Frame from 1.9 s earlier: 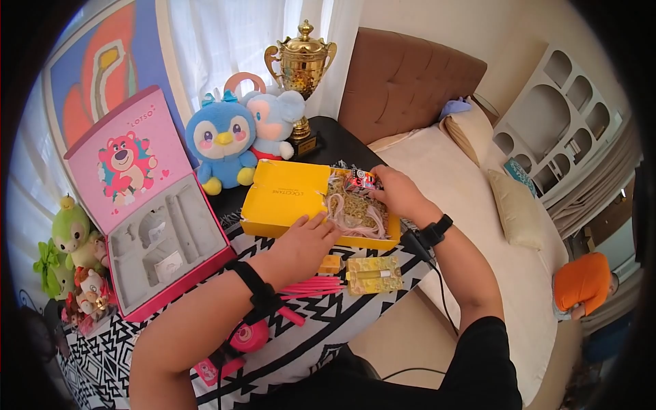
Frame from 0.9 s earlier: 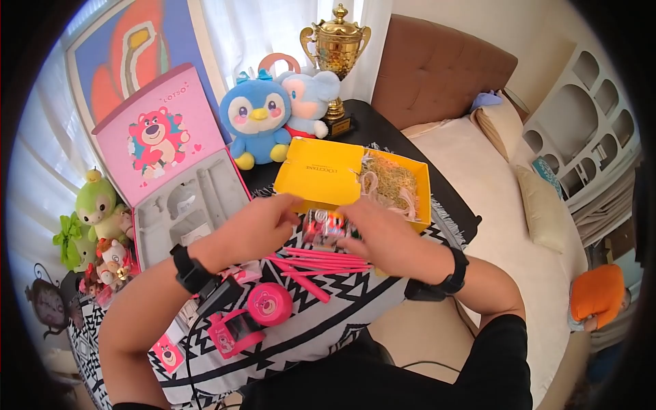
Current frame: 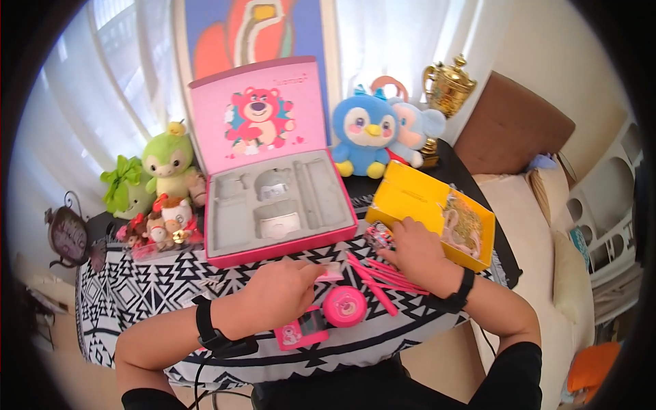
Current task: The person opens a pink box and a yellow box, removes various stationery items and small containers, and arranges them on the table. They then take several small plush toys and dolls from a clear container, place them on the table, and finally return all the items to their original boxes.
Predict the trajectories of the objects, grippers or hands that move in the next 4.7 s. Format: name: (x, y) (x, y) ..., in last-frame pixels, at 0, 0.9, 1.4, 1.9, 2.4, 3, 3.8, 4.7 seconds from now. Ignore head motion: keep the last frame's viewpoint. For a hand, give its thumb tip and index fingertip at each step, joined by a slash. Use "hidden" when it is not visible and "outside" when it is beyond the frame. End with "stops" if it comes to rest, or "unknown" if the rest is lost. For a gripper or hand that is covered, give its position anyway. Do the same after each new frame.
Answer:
tan horse plush with red hat: (158, 231) (164, 219) (145, 208) (133, 298) (156, 277) (162, 281) stops
white horse plush with red pouch: (179, 222) (174, 220) (165, 204) (171, 294) (178, 271) (184, 266) stops
small doll in pink dress: (125, 235) (125, 235) (125, 235) (125, 235) (125, 235) (133, 235) (113, 293) (124, 292)
small doll in red dress: (138, 233) (138, 233) (138, 233) (138, 233) (138, 233) (148, 237) (123, 301) (148, 313)
left hand: (309, 289)/(319, 272) (169, 234)/(157, 209) (153, 219)/(136, 194) (130, 292)/(135, 276) (157, 267)/(154, 255) (136, 241)/(130, 231) (104, 285)/(106, 274) (123, 290)/(117, 275)
right hand: (382, 254)/(395, 234) (184, 231)/(171, 196) (168, 211)/(158, 180) (162, 297)/(155, 266) (172, 270)/(173, 244) (153, 238)/(145, 221) (120, 305)/(115, 288) (228, 258)/(223, 245)

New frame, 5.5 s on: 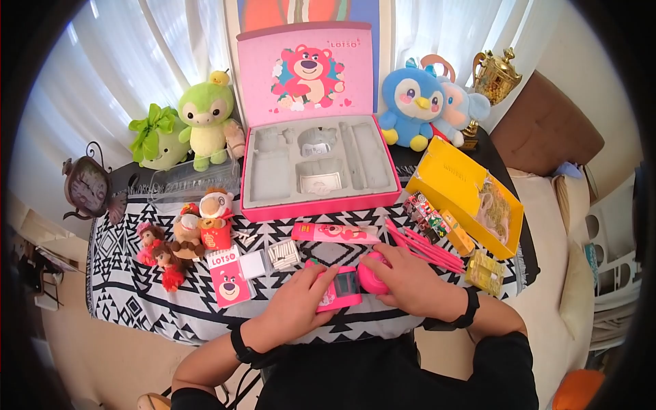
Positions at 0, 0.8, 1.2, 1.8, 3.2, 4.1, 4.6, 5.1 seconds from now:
round pink Lotso gadget: (375, 273) (310, 132) (313, 142) stops
pink Lotso pencil sharpener: (338, 288) (338, 288) (338, 288) (334, 291) (319, 176) stops
small strawberry eraser: (311, 264) (311, 264) (311, 264) (311, 264) (305, 275) (287, 130) (288, 136) (287, 136)
left hand: (335, 313)/(334, 268) (310, 175)/(298, 142) (310, 176)/(305, 151) (323, 317)/(323, 272) (278, 253)/(279, 245) (280, 236)/(275, 199) (280, 239)/(274, 199) (244, 245)/(245, 228)
right hand: (383, 297)/(365, 260) (308, 150)/(316, 120) (319, 152)/(323, 138) (354, 311)/(334, 276) (309, 278)/(312, 267) (292, 131)/(292, 131) (299, 139)/(297, 138) (287, 191)/(290, 186)

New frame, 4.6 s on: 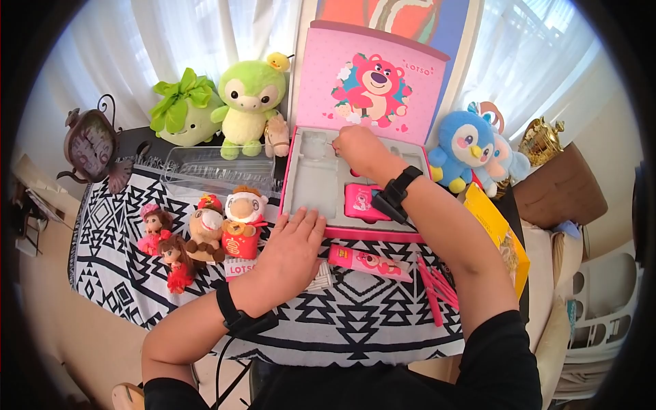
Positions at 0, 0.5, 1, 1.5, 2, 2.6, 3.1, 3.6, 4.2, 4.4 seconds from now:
small clear case of eraser refills: (322, 275) (322, 275) (317, 294) stops
small white eraser refill sticks: (274, 249) (274, 249) (274, 249) (274, 249) (275, 249) (276, 248) (319, 274) (325, 276) stops
left hand: (316, 261)/(320, 217) (282, 264)/(287, 246) (297, 309)/(300, 282) (249, 262)/(250, 247) (255, 251)/(256, 246) (259, 250)/(260, 241) (278, 258)/(279, 251) (322, 282)/(318, 278) stops
right hand: (347, 153)/(345, 151) (338, 213)/(341, 208) (335, 302)/(321, 277) (304, 264)/(300, 258) (285, 256)/(281, 251) (300, 257)/(296, 253) (329, 276)/(327, 273) (329, 279)/(329, 274) (338, 284)/(336, 280) (339, 285)/(337, 281)

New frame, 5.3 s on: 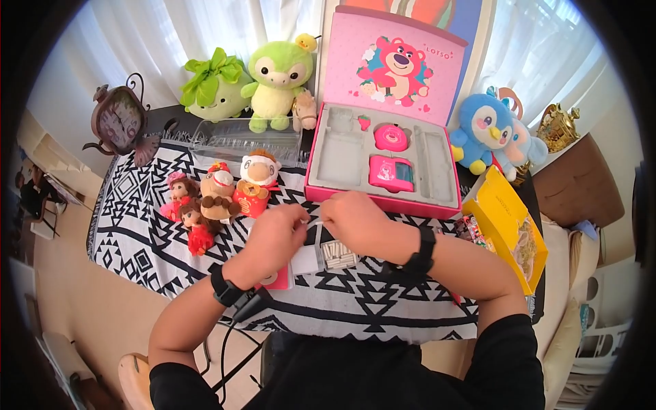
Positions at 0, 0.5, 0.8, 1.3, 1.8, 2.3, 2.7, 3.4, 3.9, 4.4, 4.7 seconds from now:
small white eraser refill sticks: (315, 220) (349, 242) (348, 246) (345, 244) (342, 242) (338, 240) (346, 244) (318, 225) (301, 212) (345, 242) hidden
left hand: (301, 226)/(302, 218) (343, 247)/(340, 244) (341, 252)/(339, 249) (289, 214)/(289, 212) (278, 215)/(283, 210) (327, 244)/(325, 240) (336, 247)/(331, 247) (288, 224)/(287, 221) (294, 221)/(290, 219) (335, 260)/(334, 249) (343, 257)/(338, 250)
right hand: (330, 223)/(330, 221) (360, 251)/(361, 250) (365, 256)/(361, 252) (312, 219)/(308, 217) (308, 219)/(303, 215) (351, 243)/(350, 241) (361, 254)/(360, 250) (328, 233)/(326, 231) (319, 228)/(317, 224) (356, 248)/(357, 245) (354, 249)/(357, 247)

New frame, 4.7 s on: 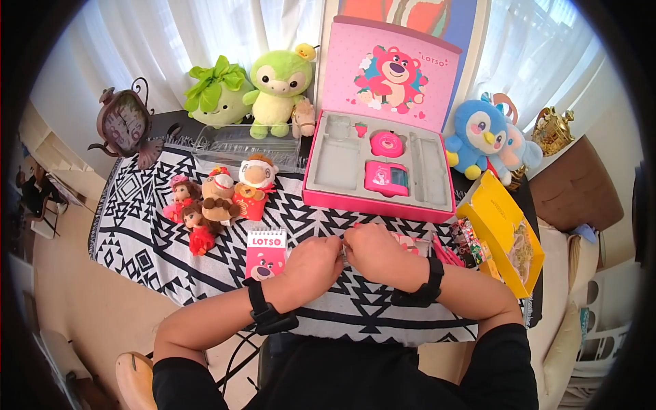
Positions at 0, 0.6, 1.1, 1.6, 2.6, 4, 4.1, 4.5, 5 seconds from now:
small clear case of eraser refills: (343, 256) (343, 256) (343, 256) (343, 256) (331, 255) (337, 265) (335, 261) (336, 245) (340, 229)
black elastic band: hidden hidden hidden hidden hidden (355, 248) (356, 240) (360, 220) (365, 215)
left hand: (339, 259)/(334, 252) (327, 267)/(327, 264) (327, 267)/(325, 265) (327, 263)/(325, 262) (315, 278)/(317, 233) (336, 251)/(332, 238) (336, 247)/(333, 247) (333, 229)/(332, 236) (329, 207)/(336, 215)
right hand: (350, 251)/(353, 249) (358, 264)/(349, 258) (354, 265)/(347, 260) (349, 262)/(352, 260) (347, 270)/(334, 240) (341, 258)/(335, 244) (343, 252)/(338, 241) (364, 220)/(357, 218) (361, 224)/(347, 216)

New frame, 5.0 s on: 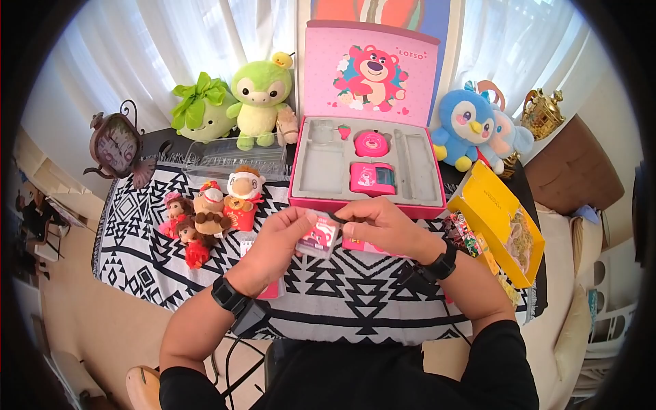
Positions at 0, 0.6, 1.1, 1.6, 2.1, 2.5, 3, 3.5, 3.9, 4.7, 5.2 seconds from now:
small clear case of eraser refills: (319, 235) (316, 202) (316, 188) (327, 125) (313, 125) (320, 130) stops
black elastic band: (346, 218) (329, 209) (317, 188) (320, 162) (323, 144) (324, 133) stops
pink Lotso spiral notepad: (260, 270) (260, 270) (260, 270) (260, 270) (260, 270) (260, 270) (260, 270) (260, 277) (287, 270) (321, 169) (325, 169)
left hand: (313, 213)/(321, 220) (304, 182)/(310, 188) (301, 170)/(308, 176) (323, 194)/(318, 176) (326, 221)/(322, 184) (325, 223)/(322, 185) (284, 195)/(288, 182) (262, 267)/(256, 236) (287, 231)/(284, 233) (313, 204)/(313, 186) (361, 257)/(369, 232)
right hand: (345, 227)/(331, 220) (331, 248)/(321, 212) (344, 230)/(335, 195) (336, 136)/(328, 124) (325, 132)/(323, 129) (325, 140)/(321, 127) (326, 145)/(320, 136) (329, 289)/(320, 279) (309, 301)/(286, 280) (322, 188)/(323, 181) (434, 268)/(439, 258)

